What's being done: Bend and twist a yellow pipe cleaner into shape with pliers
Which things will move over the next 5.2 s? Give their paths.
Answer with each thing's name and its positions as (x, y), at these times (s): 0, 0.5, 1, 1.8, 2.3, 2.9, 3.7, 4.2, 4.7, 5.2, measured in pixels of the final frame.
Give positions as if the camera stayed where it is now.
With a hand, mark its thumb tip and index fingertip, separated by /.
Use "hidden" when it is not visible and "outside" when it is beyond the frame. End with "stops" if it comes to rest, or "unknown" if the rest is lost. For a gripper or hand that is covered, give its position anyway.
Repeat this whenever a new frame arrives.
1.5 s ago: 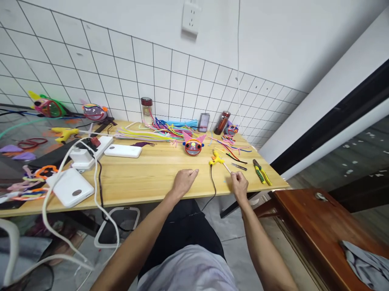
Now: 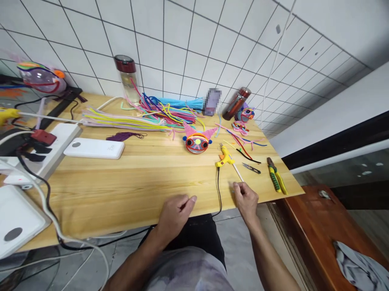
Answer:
yellow hot glue gun: (226, 158) (226, 158) (226, 158) (226, 158) (226, 158) (226, 159) (274, 165) (264, 156) (240, 170) (241, 173)
black pipe cleaner: (248, 157) (248, 157) (248, 157) (248, 157) (248, 157) (248, 157) (248, 157) (248, 157) (248, 157) (245, 147)
left hand: (192, 197)/(179, 212) (189, 192)/(183, 210) (191, 191)/(184, 206) (192, 193)/(184, 209) (193, 196)/(180, 212) (195, 198)/(183, 214) (208, 193)/(202, 203) (251, 196)/(240, 195) (236, 215)/(228, 214) (236, 216)/(229, 216)
right hand: (235, 184)/(235, 191) (221, 171)/(221, 176) (232, 165)/(229, 171) (244, 166)/(245, 165) (254, 145)/(251, 146) (226, 160)/(233, 160) (268, 169)/(276, 164) (262, 162)/(268, 158) (243, 171)/(245, 172) (246, 149)/(244, 149)

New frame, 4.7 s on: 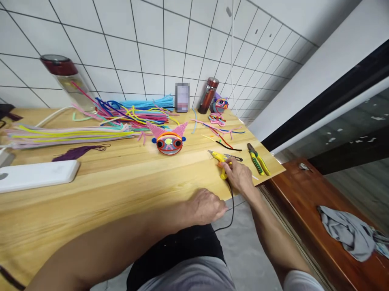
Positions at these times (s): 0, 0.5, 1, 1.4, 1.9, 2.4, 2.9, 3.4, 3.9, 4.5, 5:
green and yellow pliers: (257, 160) (257, 160) (257, 160) (257, 160) (256, 160) (246, 143) (248, 147) stops
small dark thread snips: (234, 158) (234, 158) (232, 156) (234, 149) stops
black pipe cleaner: (229, 147) (224, 138) stops
right hand: (226, 162)/(228, 162) (226, 139)/(225, 139) (233, 155)/(231, 153) (243, 143)/(241, 144) (251, 152)/(254, 150) (244, 142)/(246, 139) (214, 138)/(212, 139) (228, 126)/(226, 128) (232, 137)/(232, 138) (244, 141)/(240, 140) (233, 133)/(231, 133)

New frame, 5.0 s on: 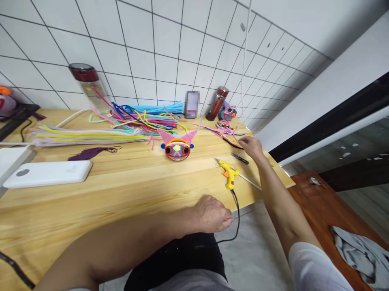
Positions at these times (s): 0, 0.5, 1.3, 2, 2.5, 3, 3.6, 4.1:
short yellow pipe cleaner: hidden hidden (234, 161) (233, 181) (226, 178) (222, 179) stops
left hand: (231, 221)/(221, 220) (231, 224)/(221, 225) (238, 201)/(232, 202) (227, 186)/(228, 185) (224, 182)/(224, 180) (220, 180)/(222, 178) (219, 177)/(220, 178) (218, 176)/(220, 177)
right hand: (240, 141)/(238, 142) (227, 138)/(228, 140) (238, 161)/(240, 163) (237, 187)/(239, 188) (229, 182)/(231, 184) (229, 182)/(227, 185) (226, 178)/(225, 177) (223, 180)/(225, 180)

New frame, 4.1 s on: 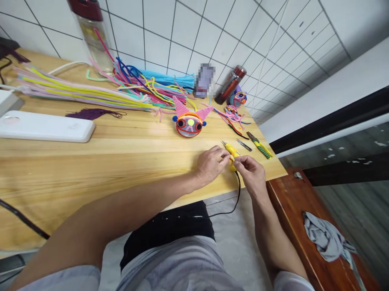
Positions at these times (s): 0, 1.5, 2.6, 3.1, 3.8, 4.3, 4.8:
green and yellow pliers: (260, 145) (260, 145) (269, 144) (264, 167) (250, 162) (248, 160) (247, 160)
short yellow pipe cleaner: (232, 158) (232, 148) (228, 146) (241, 138) (253, 140) (249, 145) (250, 144)
left hand: (226, 156)/(229, 158) (223, 151)/(225, 154) (223, 149)/(223, 152) (232, 147)/(230, 150) (240, 151)/(239, 155) (239, 153)/(238, 155) (237, 151)/(237, 155)
right hand: (232, 160)/(233, 161) (248, 152)/(248, 147) (270, 145)/(266, 148) (257, 175)/(248, 176) (244, 172)/(245, 177) (242, 170)/(244, 174) (243, 170)/(243, 171)

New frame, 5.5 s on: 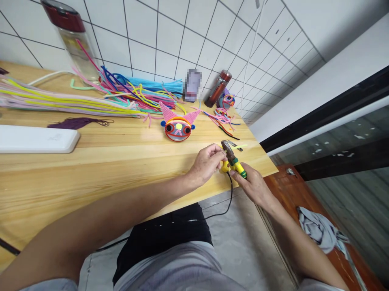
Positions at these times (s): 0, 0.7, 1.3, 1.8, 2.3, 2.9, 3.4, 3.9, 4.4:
green and yellow pliers: (234, 160) (234, 160) (233, 160) (234, 161) (236, 160) (234, 159) (253, 156) (253, 149) (253, 151)
short yellow pipe cleaner: (228, 151) (234, 147) (229, 150) (230, 152) (237, 148) (234, 145) (225, 139) (222, 142) (218, 147)
left hand: (224, 154)/(224, 157) (224, 155)/(224, 157) (223, 155)/(224, 158) (225, 155)/(223, 160) (227, 156)/(226, 161) (225, 155)/(221, 161) (217, 149)/(215, 155) (215, 151)/(213, 155) (213, 152)/(211, 156)
right hand: (230, 170)/(232, 173) (230, 170)/(232, 173) (230, 170)/(230, 171) (231, 172)/(232, 172) (231, 168)/(232, 169) (229, 167)/(229, 171) (246, 160)/(246, 166) (247, 148)/(250, 147) (223, 147)/(218, 149)

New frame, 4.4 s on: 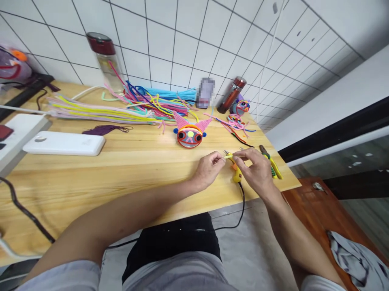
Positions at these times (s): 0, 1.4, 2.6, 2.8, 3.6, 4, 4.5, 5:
short yellow pipe cleaner: (229, 156) (223, 161) (226, 159) (227, 161) (230, 159) (231, 159) (230, 157) (230, 161)
left hand: (224, 161)/(222, 165) (221, 158)/(221, 163) (223, 165)/(226, 161) (224, 163)/(228, 164) (227, 162)/(229, 164) (225, 161)/(228, 163) (224, 160)/(226, 162) (226, 162)/(231, 161)
right hand: (234, 156)/(230, 157) (237, 141)/(236, 141) (227, 160)/(227, 156) (227, 162)/(229, 158) (229, 162)/(232, 158) (230, 162)/(234, 157) (232, 160)/(234, 157) (229, 163)/(232, 167)

